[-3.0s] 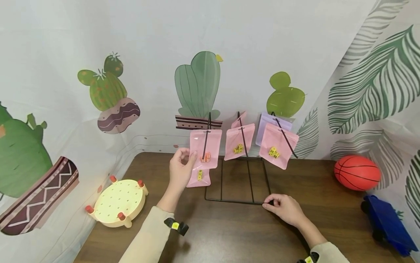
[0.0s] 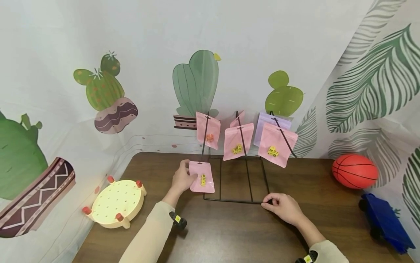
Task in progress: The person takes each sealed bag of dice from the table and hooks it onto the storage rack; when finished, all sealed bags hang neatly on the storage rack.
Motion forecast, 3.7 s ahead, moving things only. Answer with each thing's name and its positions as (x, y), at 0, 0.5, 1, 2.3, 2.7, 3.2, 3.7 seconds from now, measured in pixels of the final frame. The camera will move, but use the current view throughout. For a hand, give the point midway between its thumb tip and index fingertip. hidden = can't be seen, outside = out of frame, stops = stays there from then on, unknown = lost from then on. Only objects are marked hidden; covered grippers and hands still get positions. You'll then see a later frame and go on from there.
pink sealed bag with yellow dice: (201, 177) (203, 179) (203, 178) (201, 176) (202, 164) (205, 148) (206, 144)
left hand: (193, 168) (195, 170) (195, 176) (186, 172) (190, 161) (194, 146) (193, 144)

